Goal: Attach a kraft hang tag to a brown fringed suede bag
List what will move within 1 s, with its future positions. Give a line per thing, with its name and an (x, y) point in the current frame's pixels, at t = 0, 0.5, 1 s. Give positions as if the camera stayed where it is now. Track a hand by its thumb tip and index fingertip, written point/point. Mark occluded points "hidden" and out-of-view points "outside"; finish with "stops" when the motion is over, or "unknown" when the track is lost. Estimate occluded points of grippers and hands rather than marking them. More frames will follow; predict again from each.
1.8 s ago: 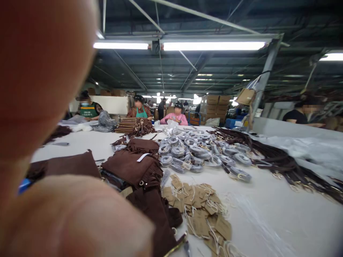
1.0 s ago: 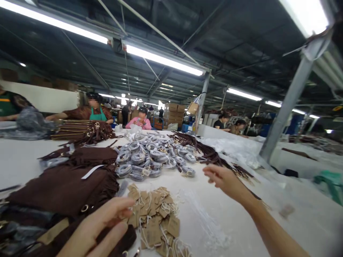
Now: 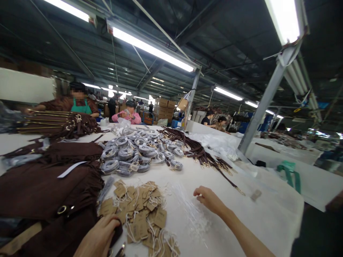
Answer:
right hand: (197, 197)/(196, 196) (190, 186)/(191, 192) (161, 189)/(161, 190)

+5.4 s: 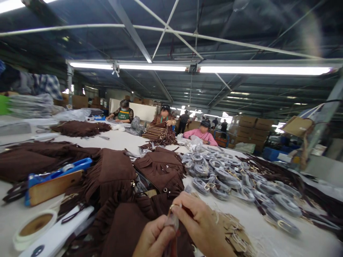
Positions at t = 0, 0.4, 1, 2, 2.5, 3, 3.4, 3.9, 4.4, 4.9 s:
brown fringed suede bag: (130, 230) (130, 230) (130, 230) (130, 230) (130, 230) (130, 230) (130, 230) (130, 230) (157, 230) (158, 228)
plastic-wrapped coiled strap with gold clasp: (171, 228) (174, 232) (170, 226) (182, 234) (182, 235) (189, 243) outside outside outside hidden
thin clear plastic tag fastener: hidden hidden hidden hidden hidden (177, 209) (189, 222) hidden hidden hidden
left hand: (175, 224)/(176, 240) (175, 243)/(183, 223) (176, 221)/(177, 233) (189, 227)/(191, 236) (188, 230)/(191, 237) (187, 230)/(190, 227) (191, 222)/(189, 235) (192, 228)/(190, 232) (147, 250)/(152, 251) (143, 223)/(147, 227)
right hand: (173, 206)/(175, 220) (178, 205)/(179, 219) (204, 185)/(200, 197) (232, 210)/(218, 224) (229, 210)/(216, 225) (206, 214)/(198, 233) (209, 220)/(200, 240) (201, 236)/(198, 247) outside outside

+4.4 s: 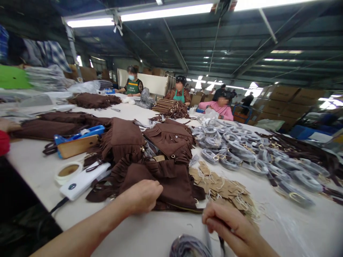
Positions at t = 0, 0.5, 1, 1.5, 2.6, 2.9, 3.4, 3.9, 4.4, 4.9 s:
brown fringed suede bag: (162, 184) (163, 183) (157, 184) (153, 180) (151, 179) (154, 178) stops
plastic-wrapped coiled strap with gold clasp: (192, 246) hidden hidden hidden hidden hidden (152, 215) (152, 217) (153, 217) (157, 221)
left hand: (153, 196)/(157, 197) (150, 178)/(154, 181) (138, 190)/(144, 186) (131, 176)/(140, 176) (136, 194)/(138, 187) (138, 184)/(141, 184) (138, 177)/(140, 179) (133, 178)/(136, 183) (136, 189)/(137, 186) (134, 189)/(137, 188)
right hand: (206, 218)/(207, 232) (183, 230)/(169, 221) (188, 204)/(188, 214) (170, 207)/(162, 210) (141, 183)/(146, 193) (145, 178)/(149, 189) (141, 182)/(145, 193) (141, 182)/(145, 193) (143, 181)/(147, 192) (142, 197)/(143, 203)

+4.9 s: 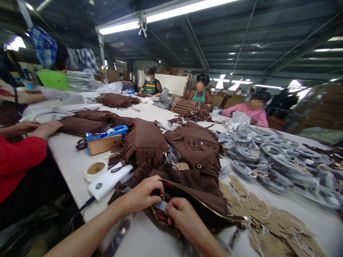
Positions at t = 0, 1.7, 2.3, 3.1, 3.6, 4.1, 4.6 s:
plastic-wrapped coiled strap with gold clasp: (185, 246) hidden (190, 255) hidden hidden hidden (185, 248)
left hand: (158, 200)/(161, 199) (169, 195)/(172, 200) (157, 200)/(161, 205) (155, 209)/(165, 211) (153, 206)/(163, 211) (152, 202)/(158, 210) (154, 204)/(160, 210)
right hand: (167, 210)/(168, 218) (168, 199)/(165, 206) (176, 202)/(176, 213) (176, 234)/(170, 222) (175, 211)/(170, 204) (166, 208)/(161, 210) (167, 204)/(163, 211)

